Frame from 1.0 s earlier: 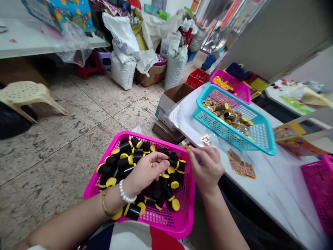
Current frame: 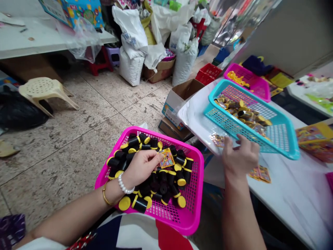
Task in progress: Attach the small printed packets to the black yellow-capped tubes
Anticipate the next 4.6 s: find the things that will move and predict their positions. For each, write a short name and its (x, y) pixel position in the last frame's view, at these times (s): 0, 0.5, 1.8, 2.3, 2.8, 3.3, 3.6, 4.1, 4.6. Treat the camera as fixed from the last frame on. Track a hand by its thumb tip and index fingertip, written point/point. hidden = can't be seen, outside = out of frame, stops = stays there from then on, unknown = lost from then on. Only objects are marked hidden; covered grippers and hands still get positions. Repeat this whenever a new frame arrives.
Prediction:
small printed packet: (166, 158) (164, 158) (168, 167) (167, 168) (152, 170) (148, 164) (145, 146) (155, 150) (155, 150)
black tube with yellow cap: hidden hidden hidden hidden hidden (154, 141) (167, 144) (166, 152) (167, 153)
left hand: (164, 155)/(158, 167) (158, 158)/(157, 167) (167, 165)/(164, 166) (161, 168)/(162, 167) (151, 167)/(151, 168) (145, 159)/(143, 161) (142, 145)/(139, 145) (153, 145)/(151, 146) (153, 148)/(151, 150)
right hand: (226, 136)/(237, 134) (175, 159)/(174, 171) (171, 163)/(174, 171) (173, 164)/(172, 172) (157, 171)/(153, 171) (151, 142)/(158, 143) (167, 143)/(167, 141) (163, 156)/(161, 142) (163, 154)/(160, 143)

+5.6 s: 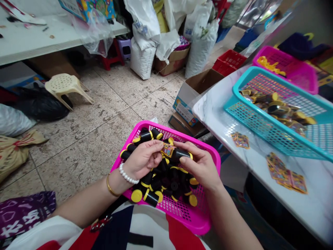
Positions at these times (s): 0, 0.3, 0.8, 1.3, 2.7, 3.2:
small printed packet: (168, 150) (171, 153) (167, 157) (177, 156) (183, 167) (188, 163)
black tube with yellow cap: (182, 156) (183, 156) (177, 165) (182, 161) (185, 169) (189, 164)
left hand: (164, 144)/(163, 147) (167, 149)/(168, 153) (177, 160)/(175, 158) (186, 160)/(184, 153) (187, 162)/(184, 162) (192, 164)/(189, 156)
right hand: (179, 157)/(175, 144) (178, 156)/(175, 149) (181, 169)/(177, 156) (188, 168)/(190, 160) (187, 175)/(189, 167) (190, 171)/(196, 161)

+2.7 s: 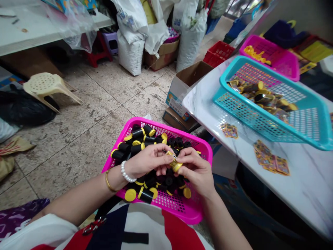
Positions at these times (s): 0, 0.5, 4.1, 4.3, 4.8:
black tube with yellow cap: (175, 164) (180, 159) hidden hidden hidden
small printed packet: hidden hidden hidden (161, 176) (161, 187)
left hand: (177, 157)/(175, 157) (181, 159)/(179, 151) (166, 181)/(165, 181) (157, 173)/(157, 173) (156, 176)/(160, 178)
right hand: (177, 170)/(179, 161) (180, 166)/(186, 155) (168, 183)/(167, 180) (166, 177)/(170, 161) (167, 181)/(166, 171)

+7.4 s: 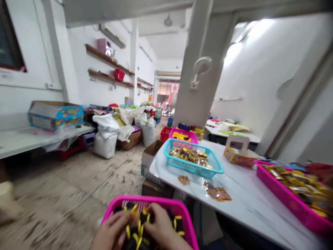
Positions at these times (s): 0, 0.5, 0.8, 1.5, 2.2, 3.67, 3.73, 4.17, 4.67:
small printed packet: hidden (141, 202) (142, 203) (143, 207) (145, 221) (152, 232) (152, 231) (150, 236) (190, 157)
black tube with yellow cap: (145, 218) (153, 201) (152, 202) (152, 208) (148, 220) (153, 232) (153, 232) (152, 237) (190, 157)
right hand: (150, 225)/(147, 215) (156, 202)/(155, 195) (153, 204)/(153, 198) (152, 211)/(154, 205) (154, 228)/(154, 208) (156, 233)/(157, 226) (156, 232)/(157, 227) (155, 235)/(154, 229) (189, 160)/(189, 154)

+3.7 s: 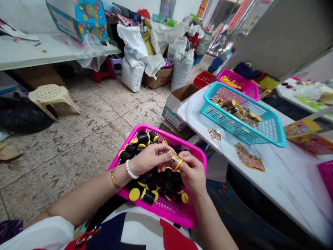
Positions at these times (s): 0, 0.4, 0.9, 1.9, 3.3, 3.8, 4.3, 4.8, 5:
small printed packet: (174, 160) (172, 163) (259, 109) hidden hidden hidden hidden hidden hidden
black tube with yellow cap: (175, 162) (173, 163) (259, 109) hidden hidden hidden hidden hidden hidden
small printed packet: hidden hidden hidden (188, 146) (157, 159) (161, 166) (165, 173) (154, 161) (152, 157)
black tube with yellow cap: (148, 197) (148, 197) (148, 197) (148, 197) (148, 197) (148, 197) (148, 197) (148, 197) (151, 188)
left hand: (176, 154)/(175, 156) (174, 151)/(169, 160) (180, 181)/(175, 184) (162, 154)/(162, 156) (156, 160)/(155, 160) unknown
right hand: (178, 163)/(180, 160) (176, 164)/(177, 160) (258, 112)/(261, 104) (197, 150)/(195, 151) (161, 166)/(158, 163) unknown

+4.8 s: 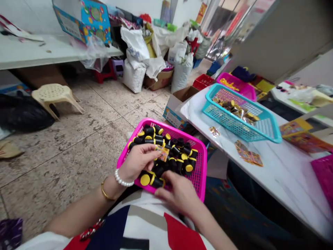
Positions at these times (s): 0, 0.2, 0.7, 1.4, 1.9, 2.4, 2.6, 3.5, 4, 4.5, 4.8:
small printed packet: (163, 153) (160, 151) (167, 156) (170, 150) (175, 151) (173, 152) (170, 154) (176, 159) stops
black tube with yellow cap: (157, 182) (159, 179) (180, 161) (180, 157) (183, 155) (177, 154) (173, 155) (179, 161) stops
left hand: (162, 152)/(162, 154) (162, 149)/(161, 151) (176, 161)/(170, 158) (171, 147)/(170, 150) (169, 143)/(168, 143) (174, 151)/(172, 153) (173, 154)/(173, 151) (179, 155)/(174, 156) (178, 150)/(174, 157) stops
right hand: (158, 189)/(163, 180) (159, 186)/(161, 179) (175, 164)/(177, 156) (178, 161)/(176, 144) (178, 158)/(177, 151) (180, 161)/(180, 150) (178, 162)/(179, 151) (183, 160)/(185, 159) (182, 162)/(185, 157) (178, 163)/(180, 161) (175, 165)/(179, 155)

